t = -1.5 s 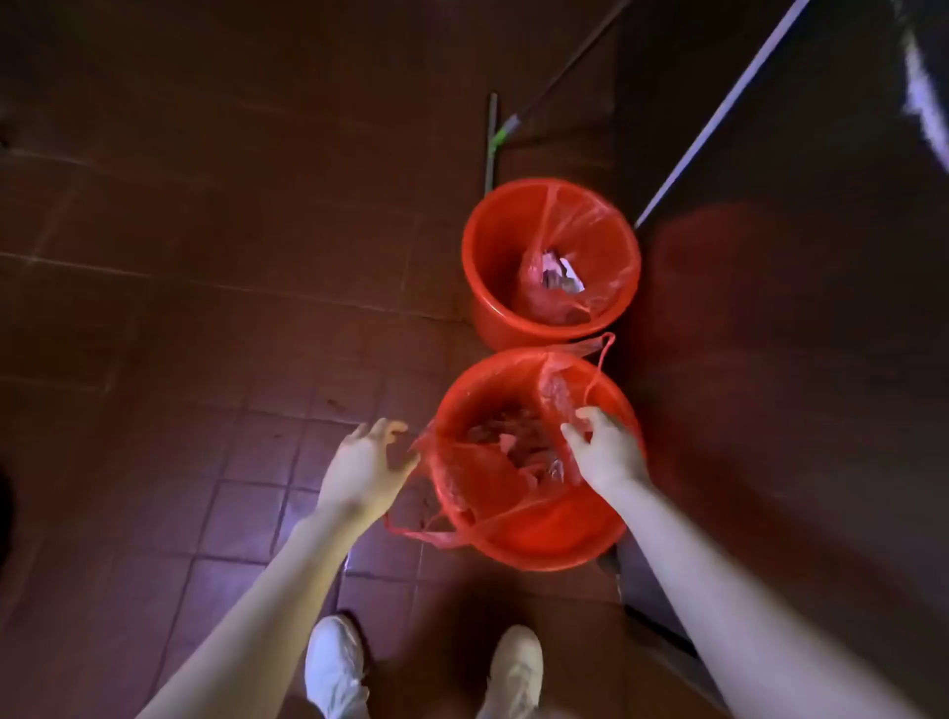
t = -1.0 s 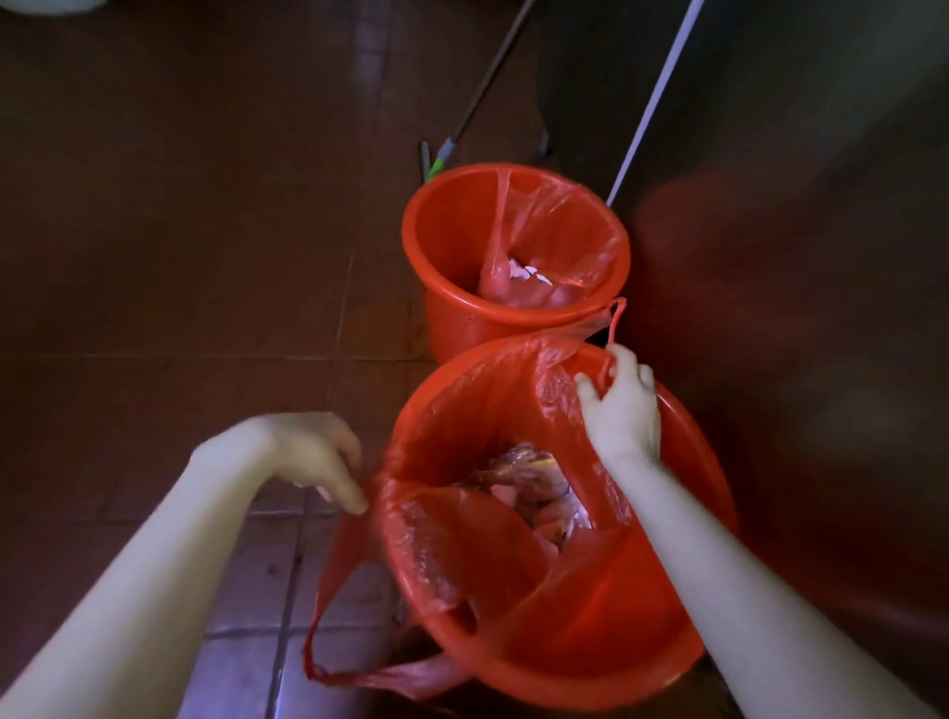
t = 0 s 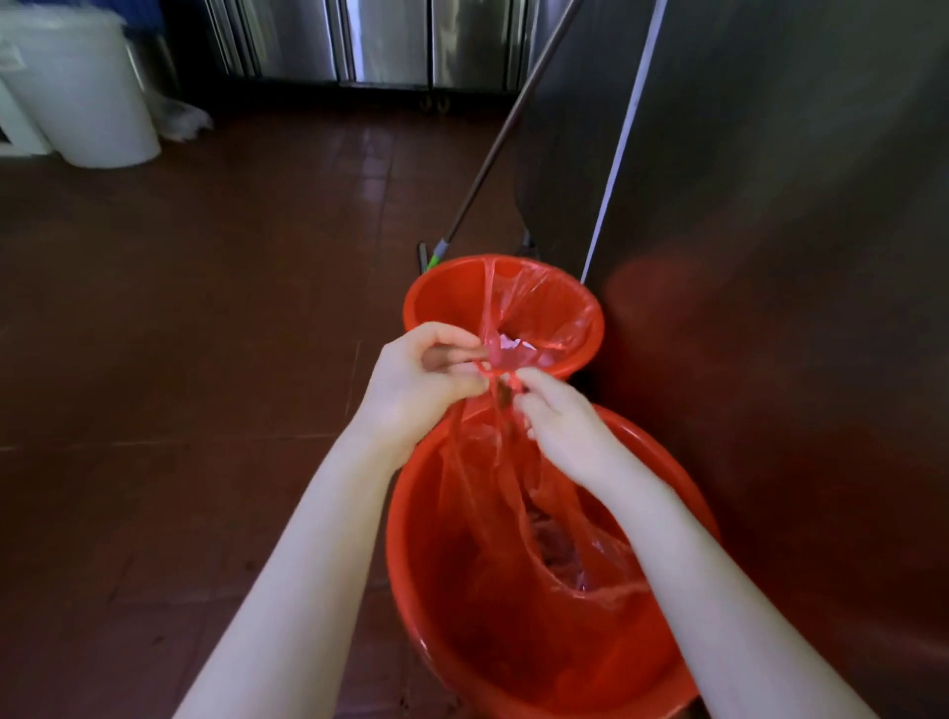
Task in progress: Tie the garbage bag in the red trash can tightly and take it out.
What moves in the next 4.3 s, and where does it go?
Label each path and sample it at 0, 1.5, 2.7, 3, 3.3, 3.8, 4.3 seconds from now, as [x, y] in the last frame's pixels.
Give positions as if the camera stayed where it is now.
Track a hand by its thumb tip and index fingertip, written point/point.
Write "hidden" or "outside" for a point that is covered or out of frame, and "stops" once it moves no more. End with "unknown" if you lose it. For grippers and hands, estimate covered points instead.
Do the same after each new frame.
red garbage bag: [534, 526] [571, 549] [557, 582] [550, 591] [539, 581] [538, 579] [530, 560]
left hand: [479, 391]/[480, 349] [512, 422]/[534, 451] [544, 462]/[518, 455] [520, 448]/[491, 450] [489, 425]/[460, 444] [489, 408]/[474, 449] [484, 414]/[474, 444]
right hand: [516, 393]/[493, 393] [563, 393]/[552, 420] [545, 447]/[539, 453] [518, 473]/[509, 471] [504, 457]/[496, 446] [495, 482]/[492, 446] [540, 412]/[523, 428]

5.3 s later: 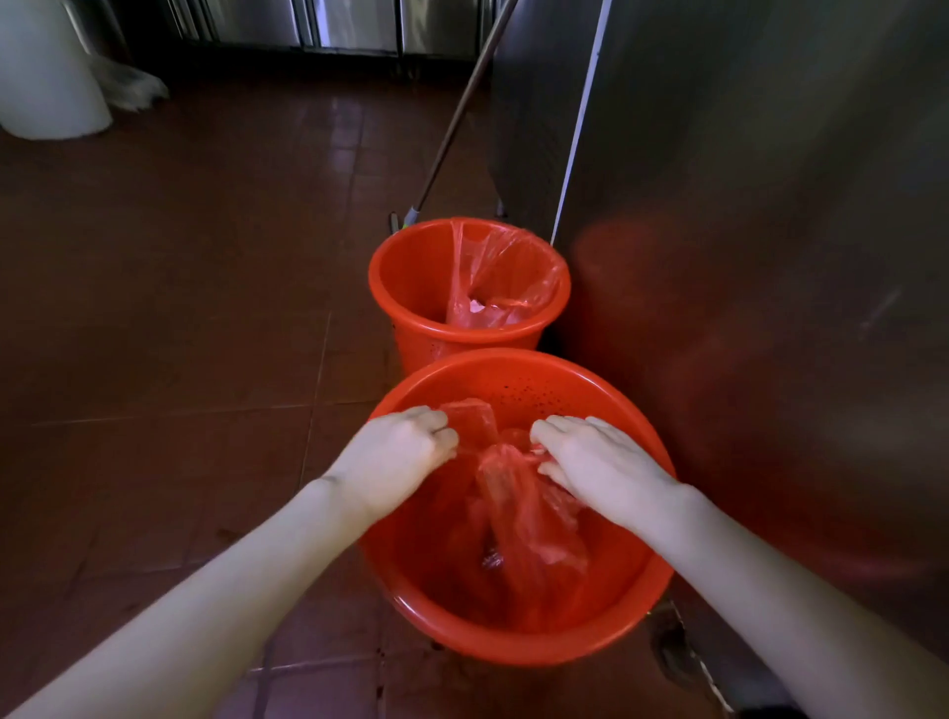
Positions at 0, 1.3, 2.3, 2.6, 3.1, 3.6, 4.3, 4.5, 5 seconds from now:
red plastic trash can: [519, 507] [504, 501] [215, 377] [218, 361] [215, 369] stops
red garbage bag: [522, 526] [240, 365] stops
red plastic trash can: [469, 289] [469, 289] [456, 302] [462, 305] [466, 397] [453, 524] [469, 550] stops
red garbage bag: [498, 282] [498, 282] [498, 282] [498, 282] [498, 282] [469, 480] [452, 500] [450, 506] [462, 530]
left hand: [453, 453]/[445, 454] [411, 627]/[416, 589] [279, 414]/[264, 412] [280, 357]/[276, 356] [429, 464]/[427, 446] [447, 650]/[476, 649] [344, 425]/[322, 452] [346, 431]/[335, 424] [445, 463]/[451, 429]
right hand: [534, 459]/[532, 442] [653, 517]/[653, 468] [462, 347]/[468, 307] [469, 346]/[466, 326] [529, 490]/[507, 466] [578, 500]/[558, 452] [448, 395]/[443, 400] [452, 393]/[440, 399] [488, 400]/[479, 404]

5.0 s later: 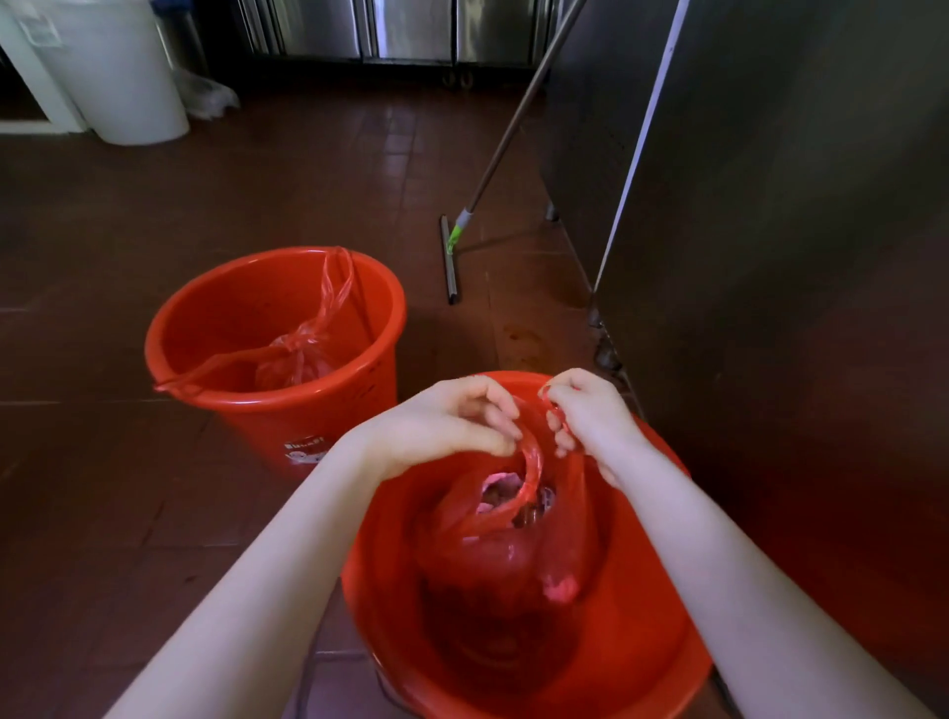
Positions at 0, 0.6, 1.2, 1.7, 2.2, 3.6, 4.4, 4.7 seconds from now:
left hand: [509, 458]/[516, 424] [504, 440]/[508, 422] [509, 430]/[494, 435] [516, 445]/[518, 460] [515, 470]/[493, 465] [497, 448]/[471, 451] [487, 412]/[484, 441] [451, 429]/[431, 440]
right hand: [550, 398]/[540, 401] [516, 407]/[516, 421] [498, 434]/[488, 416] [518, 423]/[517, 421] [512, 423]/[514, 424] [505, 479]/[503, 458] [504, 452]/[511, 445] [580, 515]/[573, 515]

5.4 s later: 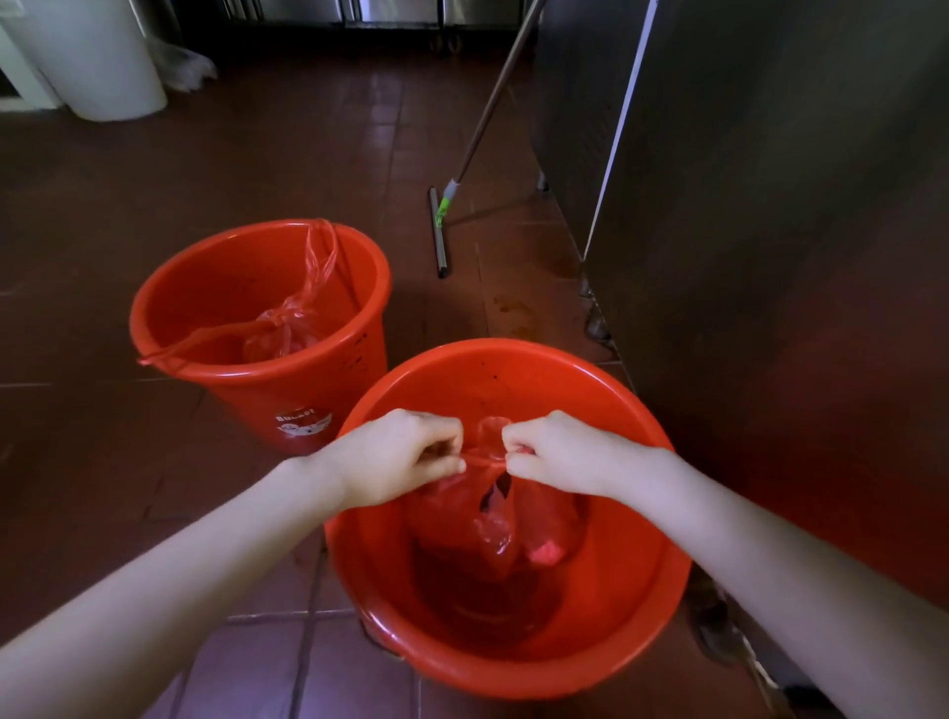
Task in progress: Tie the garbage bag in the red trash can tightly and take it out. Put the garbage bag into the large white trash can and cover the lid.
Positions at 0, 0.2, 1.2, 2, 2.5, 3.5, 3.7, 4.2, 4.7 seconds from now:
red plastic trash can: [267, 329] [267, 329] [267, 329] [273, 325] [299, 375] stops
red garbage bag: [291, 328] [291, 328] [291, 328] [291, 328] [317, 382] outside hidden hidden outside
red garbage bag: [494, 511] [497, 513] [493, 552] [531, 529] [512, 518] outside hidden hidden outside
left hand: [467, 461]/[447, 460] [441, 465]/[422, 459] [331, 515]/[354, 442] [282, 376]/[292, 346] [312, 399]/[320, 381] outside unknown
right hand: [507, 460]/[526, 465] [533, 486]/[543, 483] [498, 527]/[487, 499] [524, 507]/[517, 480] [518, 484]/[517, 467] outside unknown

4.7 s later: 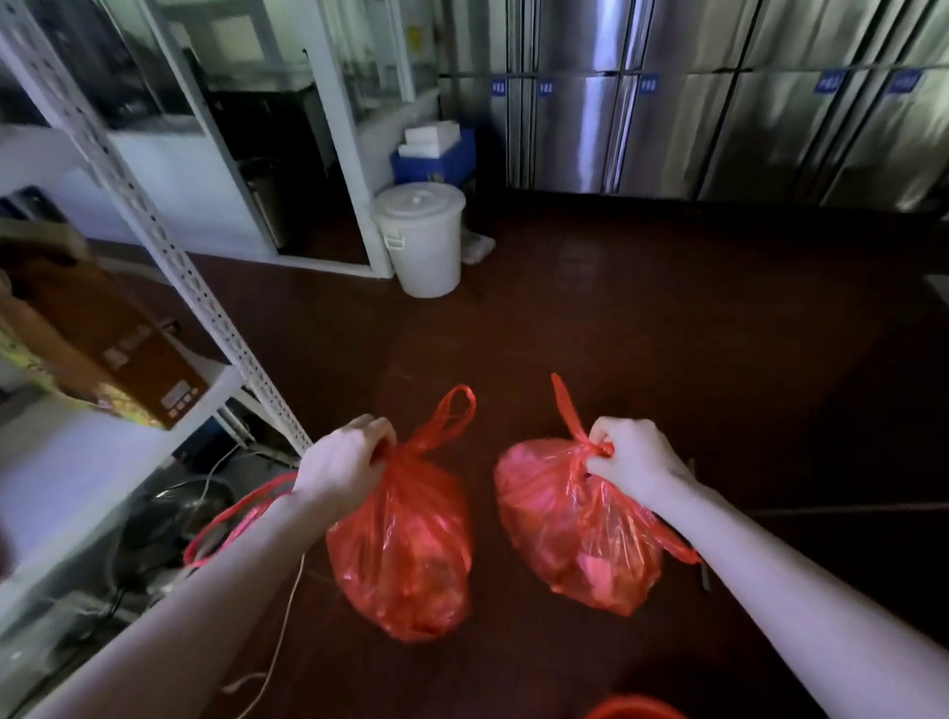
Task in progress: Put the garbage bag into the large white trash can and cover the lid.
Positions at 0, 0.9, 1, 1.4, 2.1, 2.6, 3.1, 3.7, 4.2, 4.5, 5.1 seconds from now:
red garbage bag: [400, 541] [425, 236] [430, 225] [442, 191] [460, 184] [485, 221] [480, 260] [473, 268] stops
red garbage bag: [578, 522] [503, 227] [504, 215] [497, 175] [496, 177] [508, 210] [504, 255] stops
left hand: [382, 461]/[393, 447] [418, 211]/[424, 206] [421, 202]/[428, 197] [430, 177]/[433, 174] [455, 177]/[457, 174] [479, 213]/[481, 213] [478, 252]/[481, 252] [485, 218]/[485, 220] [429, 191]/[425, 189] [410, 202]/[405, 200] [406, 209]/[404, 205]
right hand: [587, 458]/[588, 450] [514, 206]/[515, 198] [510, 196]/[511, 190] [501, 164]/[502, 160] [502, 171]/[503, 167] [509, 207]/[511, 206] [507, 252]/[508, 252] [491, 217]/[490, 216] [446, 182]/[442, 181] [424, 193]/[419, 190] [413, 198]/[411, 199]

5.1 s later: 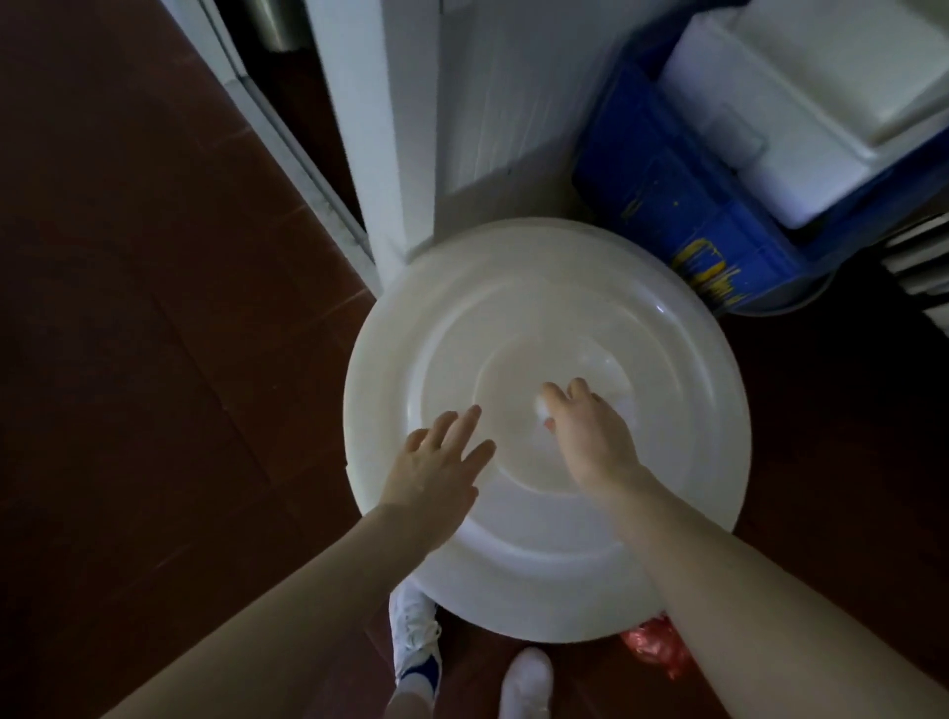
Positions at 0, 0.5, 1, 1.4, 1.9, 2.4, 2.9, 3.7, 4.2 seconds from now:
red garbage bag: [584, 586] [584, 586] [584, 586] [584, 586] [584, 586] [584, 586] [584, 586] [584, 586] [602, 567]
round white trash can lid: [549, 418] [390, 526] [173, 666] [242, 605] [293, 568] [300, 573] stops
left hand: [482, 479]/[496, 430] [322, 699]/[317, 636] outside [227, 705]/[220, 659] [274, 658]/[275, 614] outside/[255, 667] outside/[432, 712] [616, 620]/[619, 575] [595, 592]/[599, 568]
right hand: [553, 414]/[549, 395] [385, 525]/[364, 493] [142, 677]/[130, 657] [227, 609]/[223, 600] [287, 571]/[284, 562] [330, 640]/[341, 624] [578, 695]/[579, 680] [723, 646]/[727, 608] [690, 617]/[682, 594]

